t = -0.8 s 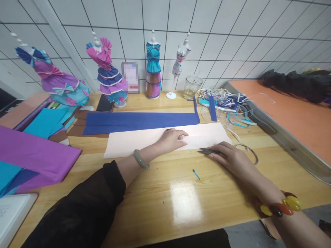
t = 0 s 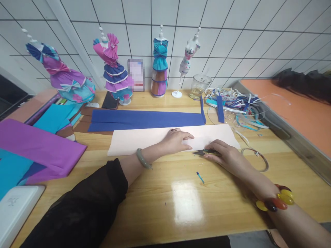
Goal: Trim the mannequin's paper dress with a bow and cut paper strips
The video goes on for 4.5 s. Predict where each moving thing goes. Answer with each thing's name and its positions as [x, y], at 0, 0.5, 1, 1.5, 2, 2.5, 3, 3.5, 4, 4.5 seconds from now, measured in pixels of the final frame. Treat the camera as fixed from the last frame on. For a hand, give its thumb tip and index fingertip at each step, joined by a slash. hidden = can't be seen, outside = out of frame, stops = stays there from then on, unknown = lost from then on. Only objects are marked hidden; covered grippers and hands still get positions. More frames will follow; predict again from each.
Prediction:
small thread snips: [204, 152] [202, 151] [201, 151] [201, 152] [200, 152] [196, 151] [195, 152] [194, 152] [192, 152] [186, 152]
left hand: [192, 149]/[194, 138] [192, 150]/[194, 139] [192, 145]/[194, 139] [192, 145]/[194, 139] [192, 145]/[193, 139] [191, 145]/[193, 138] [191, 145]/[194, 139] [192, 145]/[194, 139] [177, 146]/[182, 136] [176, 147]/[184, 137]
right hand: [206, 156]/[205, 151] [204, 156]/[204, 151] [203, 155]/[203, 151] [203, 155]/[203, 151] [202, 157]/[203, 151] [198, 155]/[199, 152] [196, 155]/[198, 151] [195, 155]/[196, 153] [193, 156]/[195, 152] [187, 155]/[189, 151]

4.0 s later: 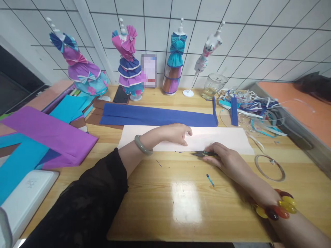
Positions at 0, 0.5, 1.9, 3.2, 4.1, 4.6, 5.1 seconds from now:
small thread snips: [202, 154] [197, 153] [192, 152] [189, 153] [183, 153] [183, 154] [179, 153]
left hand: [187, 146]/[193, 136] [186, 146]/[194, 137] [186, 147]/[194, 137] [186, 147]/[194, 138] [163, 148]/[169, 145] stops
right hand: [204, 158]/[206, 154] [198, 156]/[199, 152] [193, 155]/[196, 152] [189, 157]/[191, 153] [184, 157]/[186, 151] [183, 157]/[186, 153] [180, 157]/[182, 151]

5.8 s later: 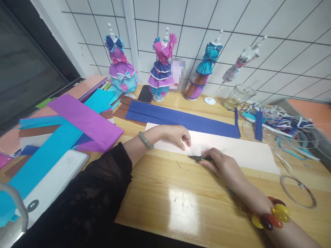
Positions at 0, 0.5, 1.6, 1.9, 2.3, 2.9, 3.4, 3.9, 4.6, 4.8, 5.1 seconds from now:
small thread snips: [200, 158] [196, 157] [194, 156] [193, 157] [194, 157] [187, 156] [187, 156] [188, 156] [184, 156] stops
left hand: [182, 149]/[190, 148] [183, 149]/[190, 148] [182, 148]/[190, 148] [182, 148]/[190, 148] [182, 149]/[190, 148] [182, 148]/[190, 148] [170, 150]/[175, 148] stops
right hand: [201, 161]/[203, 157] [197, 160]/[199, 156] [194, 159]/[196, 157] [194, 161]/[196, 157] [194, 161]/[196, 156] [187, 158]/[189, 154] [186, 159]/[190, 155] [188, 158]/[191, 156] [185, 159]/[189, 155] stops

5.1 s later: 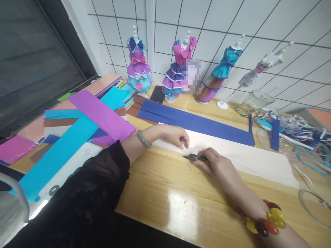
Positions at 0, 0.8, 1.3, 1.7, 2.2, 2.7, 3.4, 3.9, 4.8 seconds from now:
small thread snips: [195, 158] [194, 157] [195, 157] [192, 156] [191, 157] [280, 164] [318, 172] outside [234, 178]
pale pink paper sheet: [221, 149] [220, 149] [221, 149] [220, 149] [220, 149] [218, 149] [231, 153] [252, 166] [258, 165]
left hand: [181, 148]/[187, 149] [181, 148]/[187, 149] [181, 148]/[187, 149] [181, 148]/[187, 149] [181, 148]/[188, 149] [184, 148]/[186, 148] [188, 149]/[191, 146] [199, 157]/[194, 154] [197, 152]/[193, 153]
right hand: [196, 161]/[198, 156] [195, 161]/[197, 158] [196, 161]/[198, 157] [192, 160]/[195, 156] [192, 161]/[194, 158] [263, 163]/[268, 160] [307, 174]/[310, 173] [327, 186]/outside [234, 181]/[234, 177]

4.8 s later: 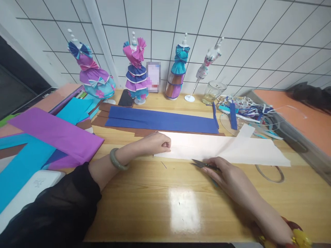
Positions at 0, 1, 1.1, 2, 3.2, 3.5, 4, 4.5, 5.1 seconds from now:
small thread snips: [205, 165] [191, 161] [190, 161] [189, 160] [186, 160] [183, 160] [184, 160] [178, 159] [180, 160]
right hand: [205, 168]/[206, 164] [192, 164]/[194, 160] [192, 164]/[193, 159] [189, 162]/[192, 159] [186, 163]/[189, 158] [183, 162]/[186, 157] [184, 163]/[187, 158] [178, 162]/[182, 157] [180, 162]/[184, 157]

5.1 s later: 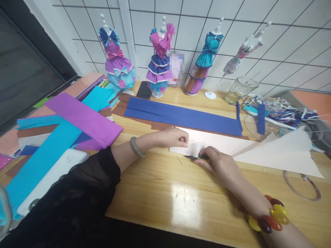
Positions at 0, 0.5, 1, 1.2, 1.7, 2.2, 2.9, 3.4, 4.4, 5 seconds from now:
small thread snips: [196, 158] [195, 158] [195, 158] [192, 157] [193, 156] [189, 155] [188, 156] [185, 154] [181, 154] [178, 155]
left hand: [187, 146]/[185, 146] [186, 146]/[184, 146] [187, 146]/[185, 146] [186, 146]/[184, 146] [187, 146]/[185, 146] [186, 146]/[185, 146] [187, 146]/[185, 146] [184, 145]/[184, 146] [180, 143]/[184, 145] [180, 143]/[184, 145]
right hand: [196, 160]/[200, 155] [195, 160]/[200, 156] [196, 161]/[200, 156] [193, 160]/[198, 156] [192, 159]/[197, 156] [189, 158]/[194, 155] [188, 159]/[193, 156] [184, 157]/[189, 153] [181, 158]/[186, 154] [178, 159]/[183, 156]

